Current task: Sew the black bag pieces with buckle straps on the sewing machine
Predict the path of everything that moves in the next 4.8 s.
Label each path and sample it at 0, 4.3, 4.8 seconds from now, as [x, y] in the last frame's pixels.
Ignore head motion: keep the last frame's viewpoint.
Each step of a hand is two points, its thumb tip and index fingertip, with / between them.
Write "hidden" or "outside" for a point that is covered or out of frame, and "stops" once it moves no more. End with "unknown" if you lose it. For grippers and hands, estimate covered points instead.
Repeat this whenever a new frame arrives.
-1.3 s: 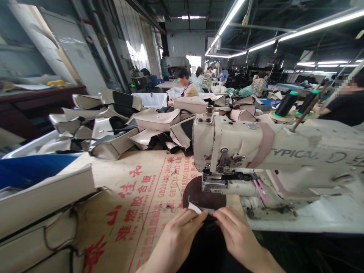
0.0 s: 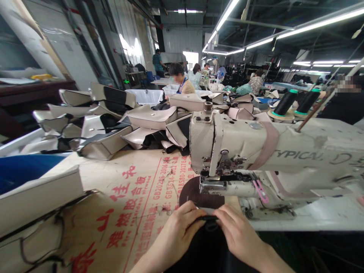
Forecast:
beige and black bag with buckle strap: [208, 249] [155, 218] [158, 212]
left hand: [202, 221]/[209, 219] [196, 177]/[191, 178] [197, 177]/[192, 178]

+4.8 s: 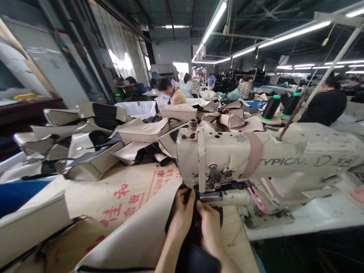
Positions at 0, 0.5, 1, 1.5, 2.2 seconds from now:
right hand: [198, 202]/[193, 210] [197, 203]/[194, 212] [198, 202]/[194, 207] [208, 206]/[206, 219] [305, 220]/[307, 205]

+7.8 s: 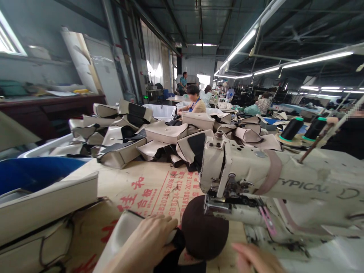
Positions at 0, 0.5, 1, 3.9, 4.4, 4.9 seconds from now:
beige and black bag with buckle strap: [139, 244] [144, 249] [106, 272] hidden hidden hidden
beige and black bag with buckle strap: [48, 205] [48, 205] [48, 205] hidden outside outside
left hand: [169, 243]/[170, 237] [177, 233]/[180, 223] [153, 261]/[164, 250] unknown

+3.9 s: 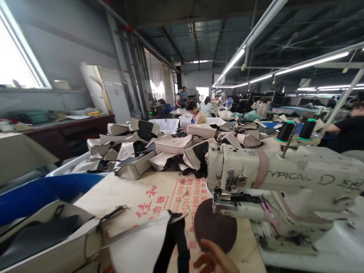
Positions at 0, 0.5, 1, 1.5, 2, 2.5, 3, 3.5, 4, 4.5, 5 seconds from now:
beige and black bag with buckle strap: hidden [202, 266] outside [208, 251] [209, 230] [210, 226] [210, 230] [209, 230] [204, 236] [209, 237] [211, 228]

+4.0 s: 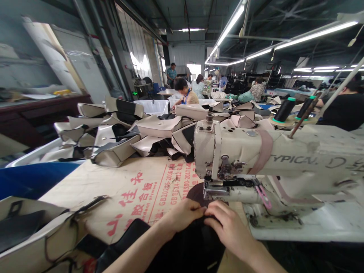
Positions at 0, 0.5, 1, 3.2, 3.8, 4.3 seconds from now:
beige and black bag with buckle strap: [185, 248] [191, 251] [194, 241] [153, 199] [160, 199] [160, 192]
left hand: [208, 211]/[198, 222] [199, 223]/[209, 215] [198, 216]/[208, 218] [200, 211]/[199, 215] [198, 184]/[197, 192] [196, 183]/[196, 190]
right hand: [208, 222]/[206, 220] [213, 217]/[212, 216] [213, 216]/[209, 213] [208, 188]/[202, 195] stops

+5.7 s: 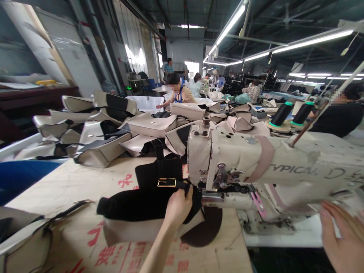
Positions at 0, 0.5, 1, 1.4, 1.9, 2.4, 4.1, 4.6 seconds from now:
beige and black bag with buckle strap: [151, 205] [149, 208] [148, 207] [152, 201] [156, 193] [156, 192] [152, 198] [151, 204]
left hand: [190, 188]/[190, 191] [191, 190]/[191, 191] [191, 190]/[190, 194] [191, 186]/[191, 190] [191, 183]/[191, 186] [190, 182]/[192, 184] [192, 209]/[189, 200] [182, 210]/[182, 190]
right hand: [316, 222]/[324, 205] [319, 232]/[326, 214] [200, 209]/[203, 223] [201, 198]/[203, 215] [214, 204]/[208, 213] [327, 229]/[332, 210] unknown

